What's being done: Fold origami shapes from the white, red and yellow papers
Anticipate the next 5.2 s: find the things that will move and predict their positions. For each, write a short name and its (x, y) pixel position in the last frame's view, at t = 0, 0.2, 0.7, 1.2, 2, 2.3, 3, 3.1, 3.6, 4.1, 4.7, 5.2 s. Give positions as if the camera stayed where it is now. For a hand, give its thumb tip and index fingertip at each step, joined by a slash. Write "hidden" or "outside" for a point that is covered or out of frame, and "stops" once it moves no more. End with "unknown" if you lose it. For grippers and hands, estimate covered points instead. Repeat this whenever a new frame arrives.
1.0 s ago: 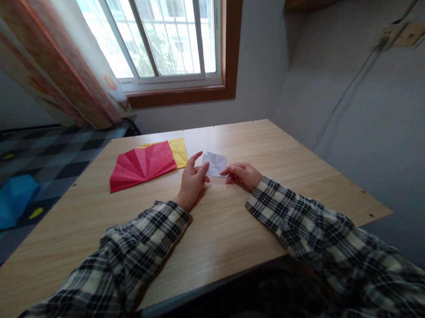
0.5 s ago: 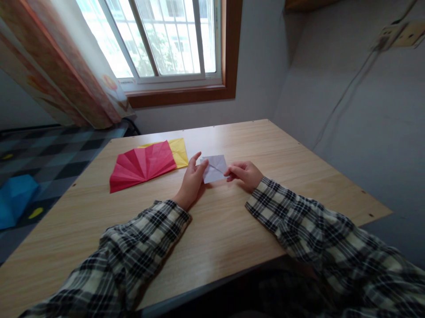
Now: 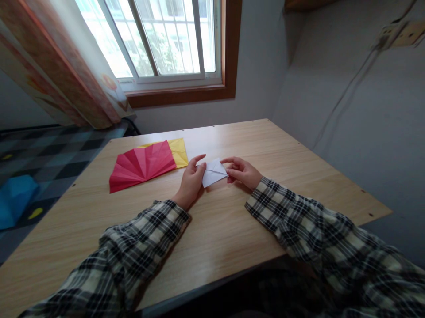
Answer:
white origami paper: (214, 172) (215, 174) (217, 181) (219, 186) (226, 182) (225, 181) (222, 183) (222, 182) (225, 175) (223, 174) (223, 176) (227, 172)
left hand: (208, 163)/(206, 156) (210, 164)/(208, 157) (216, 169)/(219, 163) (219, 172)/(223, 168) (228, 189)/(224, 158) (226, 182)/(222, 159) (222, 176)/(222, 166) (221, 176)/(221, 165) (221, 171)/(216, 157) (222, 173)/(220, 160) (222, 174)/(219, 161) (219, 164)/(220, 179)
right hand: (224, 172)/(220, 164) (224, 175)/(219, 166) (224, 182)/(219, 179) (222, 177)/(222, 184) (223, 171)/(229, 177) (223, 170)/(228, 176) (222, 174)/(222, 171) (222, 173)/(224, 172) (228, 163)/(230, 165) (227, 164)/(230, 166) (220, 174)/(224, 172) (224, 170)/(224, 169)

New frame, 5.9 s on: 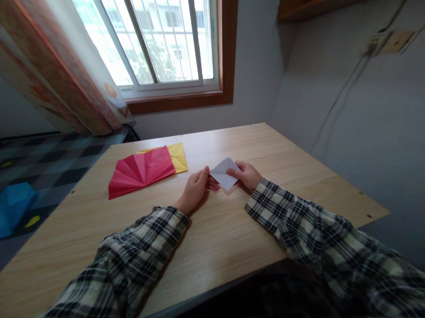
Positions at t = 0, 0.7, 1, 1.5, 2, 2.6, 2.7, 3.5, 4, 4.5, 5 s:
white origami paper: (224, 174) (223, 173) (223, 175) (219, 173) (221, 173) (216, 168) (215, 167) (217, 170) (217, 174) (217, 177) (216, 179)
left hand: (211, 165)/(217, 182) (212, 166)/(215, 181) (219, 172)/(218, 185) (207, 168)/(212, 171) (216, 181)/(215, 161) (216, 172)/(215, 170) (216, 172)/(216, 170) (216, 170)/(219, 174) (218, 171)/(219, 177) (215, 167)/(217, 179) (211, 170)/(219, 182)
right hand: (224, 171)/(223, 171) (227, 164)/(224, 173) (225, 167)/(224, 176) (229, 164)/(229, 177) (228, 164)/(232, 180) (230, 160)/(225, 171) (228, 163)/(223, 166) (224, 171)/(220, 168) (219, 177)/(219, 180) (222, 180)/(211, 170) (224, 183)/(209, 171)

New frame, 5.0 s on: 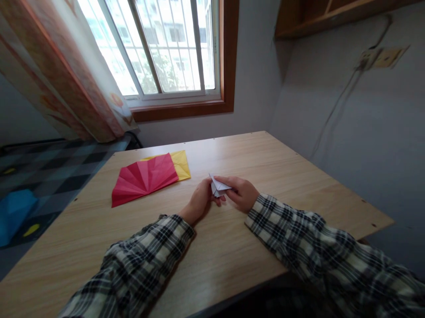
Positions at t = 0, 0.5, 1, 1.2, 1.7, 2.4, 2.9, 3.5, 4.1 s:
white origami paper: (219, 186) (220, 181) (217, 179) (218, 179) (215, 178) (217, 174) (223, 178) (225, 178) (229, 183)
left hand: (215, 177)/(223, 189) (226, 183)/(224, 184) (223, 180)/(221, 186) (222, 178)/(220, 189) (216, 174)/(214, 189) (216, 175)/(216, 183) (222, 180)/(221, 191) (223, 179)/(219, 196) (226, 182)/(222, 198)
right hand: (227, 191)/(213, 178) (225, 191)/(216, 173) (227, 178)/(231, 194) (224, 181)/(227, 195) (230, 173)/(234, 193) (227, 177)/(233, 190) (226, 178)/(231, 193) (227, 177)/(233, 192) (228, 178)/(234, 191)

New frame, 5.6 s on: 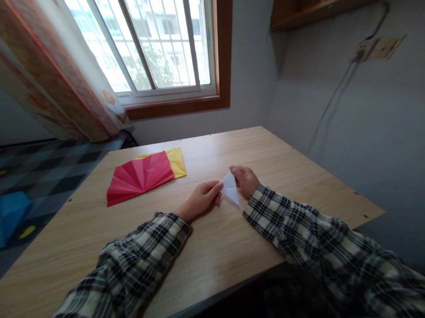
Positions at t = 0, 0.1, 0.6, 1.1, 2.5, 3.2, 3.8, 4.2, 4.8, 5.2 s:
white origami paper: (230, 187) (228, 185) (222, 176) (221, 177) (219, 180) (221, 184) (221, 181) (220, 181) (219, 183) (217, 184)
left hand: (225, 184)/(220, 199) (222, 180)/(218, 196) (215, 173)/(214, 188) (213, 172)/(213, 187) (211, 172)/(215, 189) (217, 178)/(216, 189) (212, 177)/(212, 189) (212, 176)/(213, 189) (217, 178)/(214, 189) (217, 178)/(213, 190)
right hand: (229, 165)/(235, 181) (230, 164)/(234, 180) (223, 170)/(222, 178) (223, 171)/(217, 175) (223, 177)/(218, 175) (226, 176)/(221, 176) (224, 170)/(223, 184) (222, 173)/(227, 186) (224, 172)/(227, 189) (219, 181)/(228, 192)

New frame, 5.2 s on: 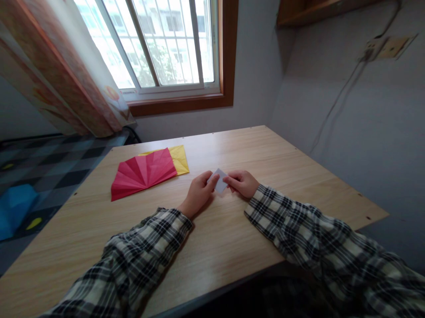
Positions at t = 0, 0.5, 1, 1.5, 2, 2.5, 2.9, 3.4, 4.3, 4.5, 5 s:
white origami paper: (220, 181) (218, 190) (217, 186) (221, 168) (225, 174) (224, 181) (226, 190) (223, 190) (222, 178) (220, 175) (219, 169)
left hand: (219, 175)/(215, 187) (220, 174)/(214, 188) (217, 171)/(212, 185) (219, 174)/(218, 183) (219, 177)/(218, 187) (219, 175)/(215, 187) (225, 179)/(221, 190) (222, 177)/(217, 186) (212, 169)/(211, 179) (206, 166)/(206, 173) (198, 163)/(199, 170)
right hand: (221, 178)/(230, 190) (218, 185)/(228, 195) (218, 185)/(226, 192) (226, 170)/(230, 183) (225, 173)/(227, 182) (223, 174)/(225, 186) (221, 179)/(225, 183) (221, 178)/(226, 183) (227, 167)/(231, 172) (230, 164)/(233, 169) (235, 159)/(237, 163)

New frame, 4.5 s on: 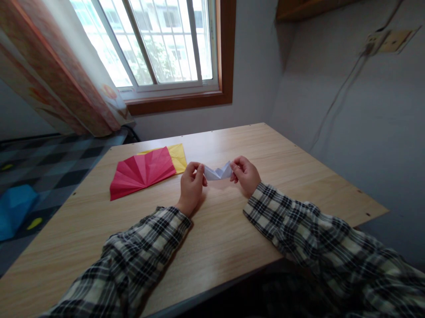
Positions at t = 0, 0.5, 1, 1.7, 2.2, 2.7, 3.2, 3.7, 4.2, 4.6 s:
white origami paper: (218, 173) (217, 168) (221, 163) (219, 171) (215, 170) (212, 171) (215, 172) (215, 171) (217, 168) (216, 167)
left hand: (204, 165)/(204, 172) (196, 162)/(197, 169) (211, 166)/(210, 169) (225, 177)/(220, 170) (213, 169)/(207, 168) (212, 167)/(209, 164) (221, 173)/(215, 184) (220, 173)/(216, 183) (216, 168)/(214, 190) (217, 169)/(216, 188)
right hand: (229, 162)/(232, 167) (233, 157)/(236, 161) (233, 158)/(236, 162) (227, 168)/(231, 169) (229, 163)/(233, 165) (219, 170)/(220, 177) (219, 173)/(223, 186) (219, 174)/(221, 186) (220, 171)/(223, 184) (225, 166)/(223, 181)

